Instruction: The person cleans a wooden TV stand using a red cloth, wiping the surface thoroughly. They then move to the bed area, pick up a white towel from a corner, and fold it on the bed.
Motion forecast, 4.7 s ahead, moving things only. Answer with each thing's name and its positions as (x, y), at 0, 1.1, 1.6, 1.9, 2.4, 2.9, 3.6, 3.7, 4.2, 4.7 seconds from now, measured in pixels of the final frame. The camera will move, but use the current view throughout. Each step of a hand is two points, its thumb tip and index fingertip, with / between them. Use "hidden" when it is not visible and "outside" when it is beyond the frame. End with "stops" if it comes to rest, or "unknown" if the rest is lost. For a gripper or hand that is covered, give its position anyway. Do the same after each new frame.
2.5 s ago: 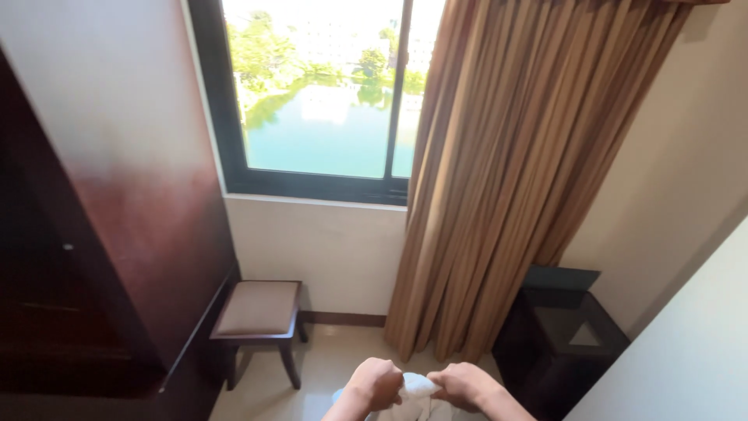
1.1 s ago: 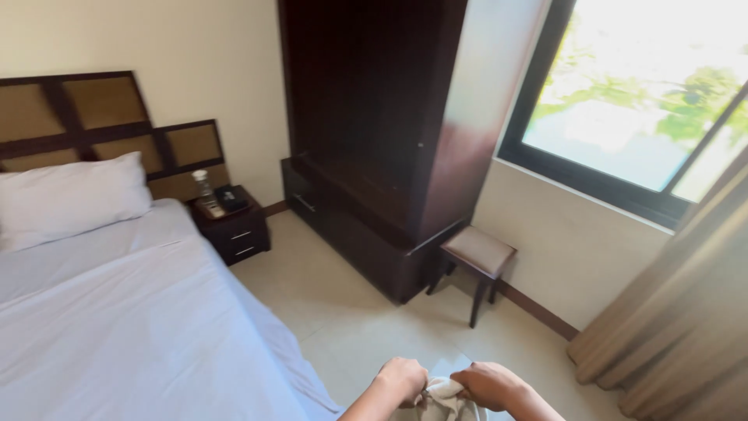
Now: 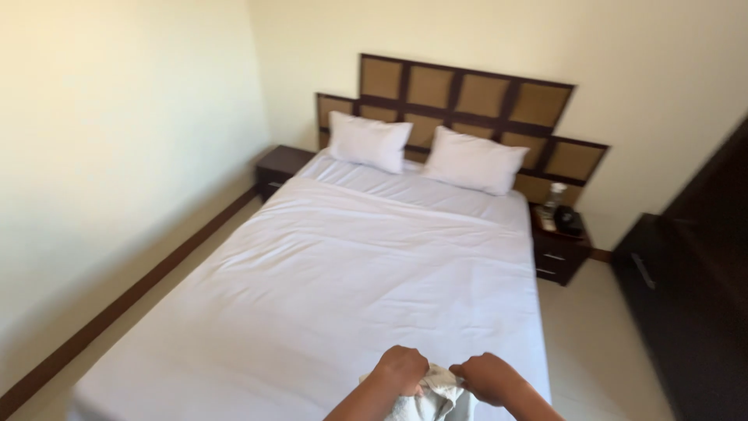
white towel: (430, 398) (264, 266) (202, 199) (200, 180) (227, 167) (249, 175) (378, 152) (409, 146) (476, 157) (361, 220)
left hand: (419, 396)/(412, 380) (363, 332)/(360, 320) (335, 287)/(329, 291) (347, 264)/(342, 270) (346, 272)/(354, 270) (348, 263)/(351, 256) (446, 284)/(452, 283) (470, 289)/(473, 294) (478, 267)/(471, 274) (350, 188)/(345, 186)
right hand: (463, 384)/(456, 376) (382, 321)/(375, 323) (356, 289)/(359, 286) (370, 271)/(374, 272) (361, 282)/(384, 271) (378, 249)/(380, 248) (541, 280)/(538, 276) (569, 284)/(569, 276) (597, 276)/(598, 270) (448, 205)/(445, 197)

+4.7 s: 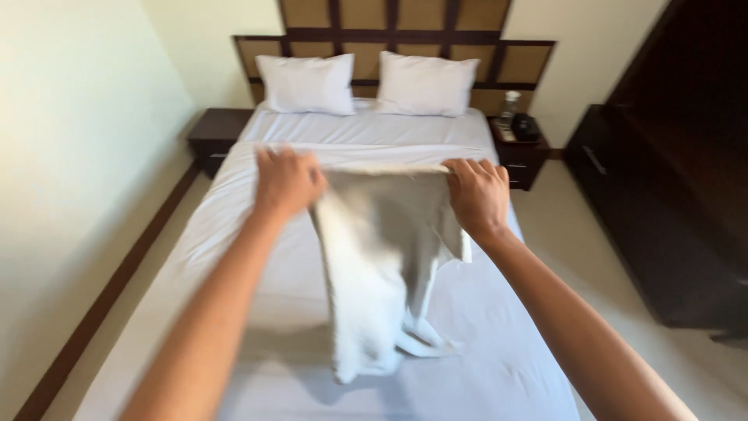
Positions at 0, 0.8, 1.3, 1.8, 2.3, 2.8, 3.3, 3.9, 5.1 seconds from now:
white towel: (383, 257) (202, 295) (239, 357) stops
left hand: (316, 171)/(309, 169) (245, 263)/(255, 253) (344, 336)/(350, 332) (348, 342)/(353, 338) (364, 352)/(367, 349) (433, 336)/(436, 334) (527, 345)/(524, 342) (474, 307)/(472, 305) (473, 272)/(461, 268)
right hand: (452, 173)/(446, 164) (428, 246)/(418, 248) (422, 338)/(416, 338) (449, 360)/(444, 354) (461, 397)/(458, 388) (548, 394)/(543, 383) (638, 351)/(618, 327) (559, 288)/(539, 271) (530, 202)/(507, 192)

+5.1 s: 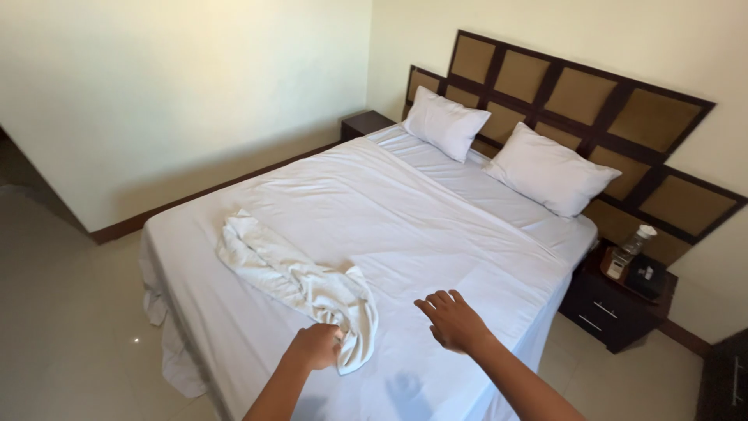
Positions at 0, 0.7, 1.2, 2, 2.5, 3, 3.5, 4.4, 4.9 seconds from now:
white towel: (302, 283) (302, 283) (302, 283) (302, 283) (302, 283) (302, 283) (302, 283) (314, 293) (321, 282)
left hand: (339, 352)/(338, 342) (345, 344)/(330, 316) (370, 351)/(350, 329) (379, 333)/(361, 322) (373, 329)/(354, 312) (400, 388)/(381, 370) (423, 414)/(406, 395) (352, 372)/(342, 350) (331, 327)/(325, 312)
right hand: (433, 330)/(417, 303) (446, 299)/(424, 279) (443, 286)/(422, 269) (398, 302)/(384, 287) (379, 317)/(363, 294) (399, 366)/(385, 340) (425, 391)/(410, 364) (364, 353)/(355, 325) (357, 312)/(351, 297)

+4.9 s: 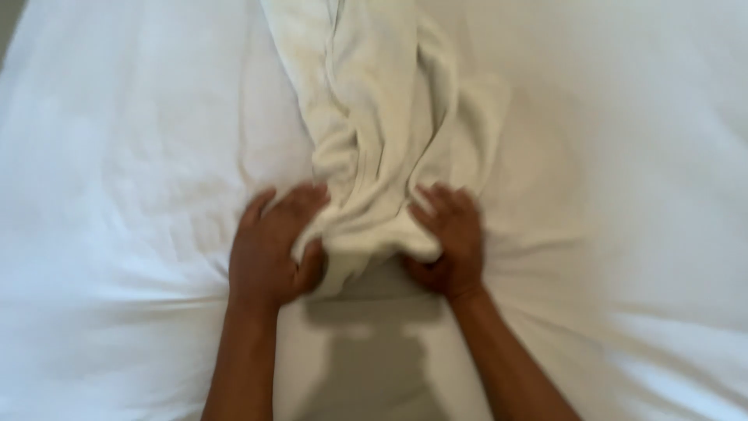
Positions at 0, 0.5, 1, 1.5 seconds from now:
white towel: (380, 117) (442, 44) (486, 68) (474, 85)
left hand: (314, 238)/(325, 196) (473, 174)/(492, 85) (417, 195)/(411, 115) (395, 212)/(394, 150)
right hand: (401, 243)/(413, 207) (482, 154)/(526, 113) (584, 142)/(606, 108) (618, 141)/(608, 137)

